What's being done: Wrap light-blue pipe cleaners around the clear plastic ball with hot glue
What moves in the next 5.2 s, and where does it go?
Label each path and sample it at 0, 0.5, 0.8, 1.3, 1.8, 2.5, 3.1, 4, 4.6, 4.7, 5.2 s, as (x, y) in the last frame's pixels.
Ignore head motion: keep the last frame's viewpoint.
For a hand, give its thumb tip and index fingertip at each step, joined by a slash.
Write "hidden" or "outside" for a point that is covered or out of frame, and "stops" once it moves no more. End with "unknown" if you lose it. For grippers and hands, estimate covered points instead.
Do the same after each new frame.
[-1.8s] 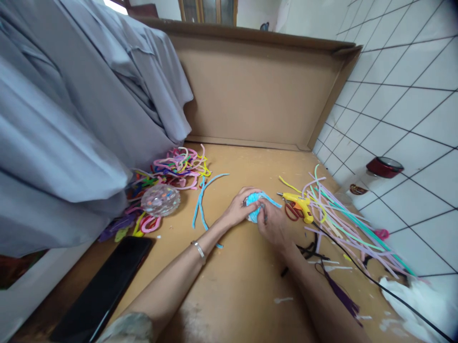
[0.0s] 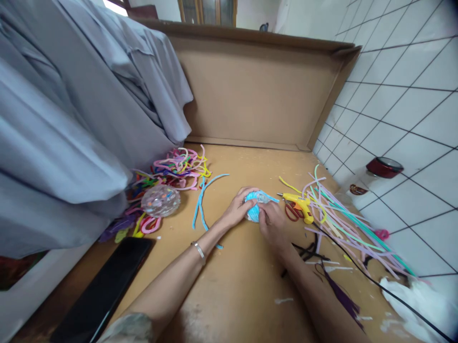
yellow hot glue gun: (300, 203) (300, 203) (300, 203) (300, 203) (300, 203) (300, 203) (300, 203) (299, 201) (302, 191) (302, 190) (299, 194)
right hand: (263, 210)/(255, 207) (262, 210)/(252, 206) (262, 210)/(255, 204) (264, 211)/(254, 204) (263, 212)/(252, 206) (264, 210)/(258, 208) (264, 215)/(252, 210) (294, 203)/(306, 209) (297, 196)/(307, 198) stops

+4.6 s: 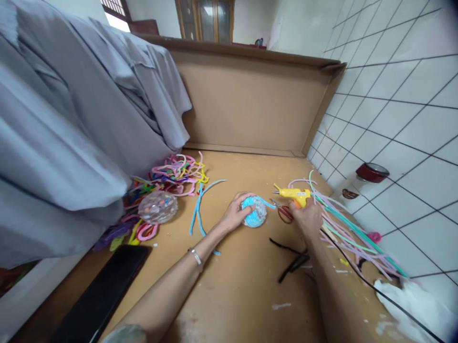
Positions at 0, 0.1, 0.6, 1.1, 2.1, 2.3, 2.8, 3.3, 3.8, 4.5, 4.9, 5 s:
yellow hot glue gun: (297, 195) (296, 194) (294, 198) (295, 203) (287, 195) (284, 197) stops
right hand: (292, 200)/(302, 202) (293, 200)/(301, 201) (291, 203)/(300, 203) (296, 212)/(302, 209) (285, 204)/(293, 200) (283, 205)/(289, 202) (283, 206)/(289, 203) stops

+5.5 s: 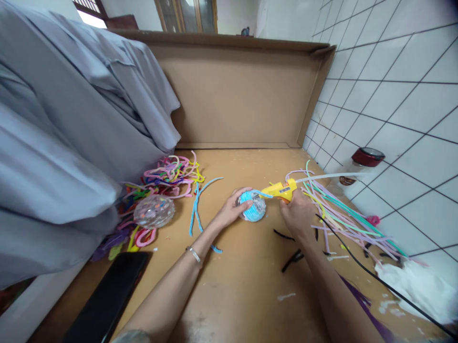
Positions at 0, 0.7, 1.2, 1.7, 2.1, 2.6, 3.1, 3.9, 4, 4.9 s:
yellow hot glue gun: (282, 190) (281, 190) (281, 190) (282, 189) (281, 189) (286, 190) (291, 196) (294, 200) stops
right hand: (284, 198)/(288, 197) (283, 198)/(286, 197) (283, 198)/(286, 197) (285, 197)/(287, 197) (284, 199)/(286, 198) (284, 197)/(290, 195) (290, 201)/(300, 201) (264, 204)/(260, 201) (266, 203)/(261, 200) (266, 207)/(254, 205)

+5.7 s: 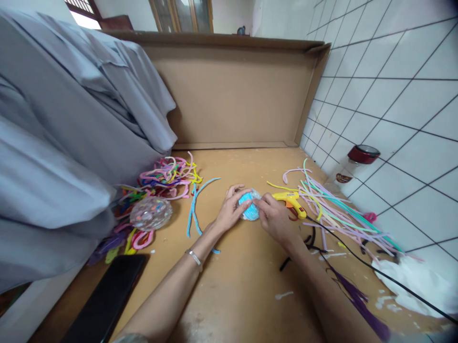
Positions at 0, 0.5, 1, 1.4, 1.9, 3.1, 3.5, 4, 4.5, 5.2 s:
left hand: (250, 202)/(251, 192) (250, 202)/(253, 190) (259, 224)/(254, 190) (259, 221)/(255, 191) (259, 219)/(254, 193) (256, 216)/(251, 195) stops
right hand: (262, 207)/(251, 205) (261, 207)/(251, 205) (261, 207)/(251, 203) (261, 207)/(251, 202) (261, 207)/(251, 203) (258, 205)/(250, 201) (269, 201)/(262, 196) (257, 205)/(253, 204) (255, 206)/(252, 208) (255, 207)/(251, 209)

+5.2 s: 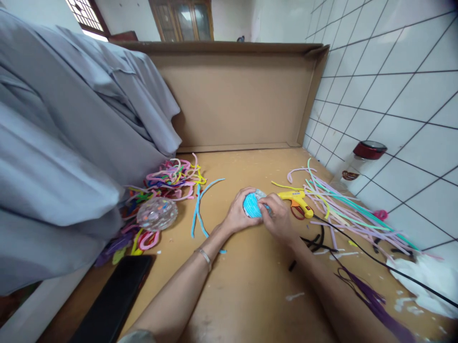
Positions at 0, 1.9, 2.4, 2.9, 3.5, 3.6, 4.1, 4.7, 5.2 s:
clear plastic ball with light-blue pipe cleaners: (254, 204) (257, 205) (257, 206) (259, 209) stops
left hand: (261, 218)/(255, 192) (263, 219)/(255, 193) (264, 220)/(257, 194) (264, 223)/(261, 198) (265, 225)/(264, 200) stops

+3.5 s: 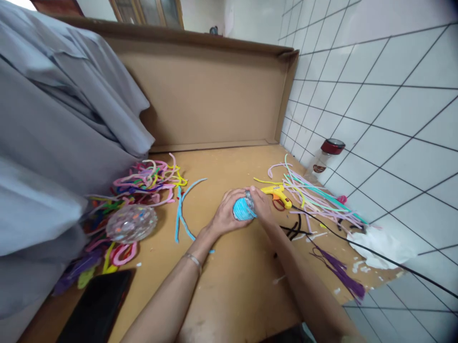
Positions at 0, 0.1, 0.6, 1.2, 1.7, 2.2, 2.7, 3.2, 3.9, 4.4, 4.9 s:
right hand: (252, 187)/(242, 192) (252, 188)/(242, 193) (255, 188)/(245, 192) (254, 188)/(246, 190) (252, 190)/(243, 195) (256, 187)/(246, 191) (252, 189)/(245, 195) (255, 187)/(244, 193) (255, 187)/(245, 193) (247, 199)/(250, 202) (248, 206)/(246, 205)

